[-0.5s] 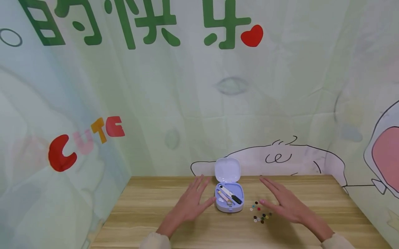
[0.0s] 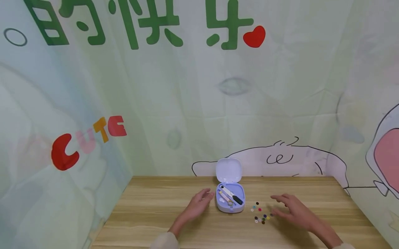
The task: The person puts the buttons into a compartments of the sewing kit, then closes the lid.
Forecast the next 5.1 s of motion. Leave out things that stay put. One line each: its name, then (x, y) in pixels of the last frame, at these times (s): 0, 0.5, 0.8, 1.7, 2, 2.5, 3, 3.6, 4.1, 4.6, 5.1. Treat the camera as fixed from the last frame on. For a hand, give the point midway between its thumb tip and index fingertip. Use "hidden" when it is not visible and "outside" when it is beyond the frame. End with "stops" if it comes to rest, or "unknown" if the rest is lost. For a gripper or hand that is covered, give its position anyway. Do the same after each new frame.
gray button: (271, 214) (271, 214) (271, 214) (271, 214) (271, 215) (271, 215) (271, 219) (272, 218) (266, 206) (253, 196) (242, 188)
left hand: (204, 189) (207, 193) (210, 195) stops
right hand: (262, 202) (265, 213) (263, 214) (262, 214) (262, 214) (262, 215) (264, 219) (263, 218) (257, 205) (245, 194) (234, 187)

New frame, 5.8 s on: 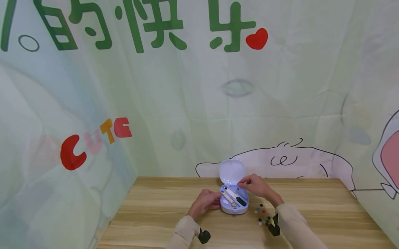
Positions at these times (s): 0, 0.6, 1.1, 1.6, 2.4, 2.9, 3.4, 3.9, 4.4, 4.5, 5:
black button: (261, 205) (261, 205) (261, 205) (261, 206) (262, 207) (262, 207) (262, 207) (255, 192) (243, 186) (241, 186) (239, 191)
right hand: (231, 184) (239, 187) (250, 200) (252, 204) (254, 206) (254, 207) (253, 205) (246, 191) (235, 185) stops

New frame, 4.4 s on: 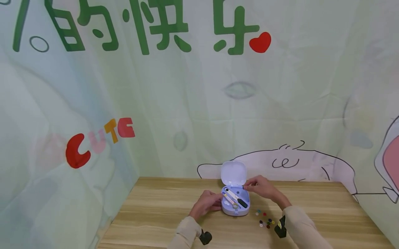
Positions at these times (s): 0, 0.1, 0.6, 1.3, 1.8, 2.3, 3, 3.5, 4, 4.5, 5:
light teal button: (259, 211) (259, 211) (259, 211) (259, 211) (259, 211) (259, 209) (259, 205) (252, 193) (244, 190) (243, 195) (243, 195)
right hand: (236, 187) (235, 186) (237, 184) (248, 201) (250, 209) (250, 209) (250, 202) (243, 190) (236, 188) (238, 187) (248, 199)

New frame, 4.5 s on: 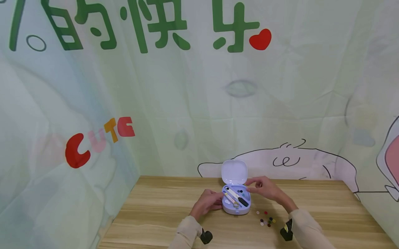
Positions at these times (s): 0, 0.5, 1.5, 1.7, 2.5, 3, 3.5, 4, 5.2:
red button: (266, 212) (266, 212) (266, 212) (266, 213) (258, 200) (248, 190) stops
right hand: (239, 186) (248, 198) (257, 211) (257, 211) (249, 198) (239, 189) (237, 186) (247, 194) (263, 217)

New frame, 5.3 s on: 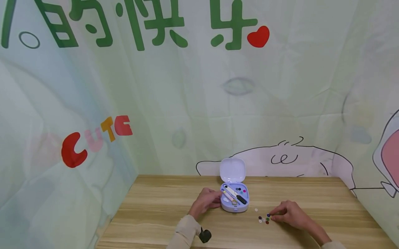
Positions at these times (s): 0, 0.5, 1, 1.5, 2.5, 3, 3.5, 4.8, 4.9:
yellow button: (271, 218) (272, 218) (271, 210) (259, 197) (239, 192) stops
right hand: (261, 215) (262, 217) (261, 209) (250, 194) (234, 181) (239, 184) (252, 199) (259, 212) (259, 210)

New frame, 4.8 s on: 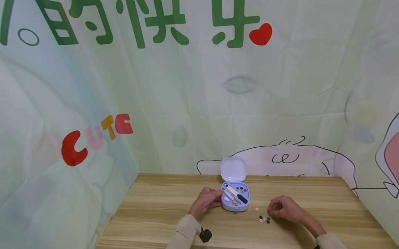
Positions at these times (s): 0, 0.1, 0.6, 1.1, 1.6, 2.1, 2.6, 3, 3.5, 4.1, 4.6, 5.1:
navy blue button: (269, 212) (268, 211) (262, 198) (251, 187) (245, 182) (242, 185) stops
cream white button: (257, 209) (257, 209) (257, 209) (257, 209) (257, 209) (257, 209) (257, 209) (257, 209) (256, 209) (257, 209) (253, 193) (247, 187)
right hand: (260, 211) (259, 210) (253, 196) (243, 185) (238, 181) (239, 177) (246, 188) (248, 204) (247, 208) (248, 205) (245, 190) (239, 184)

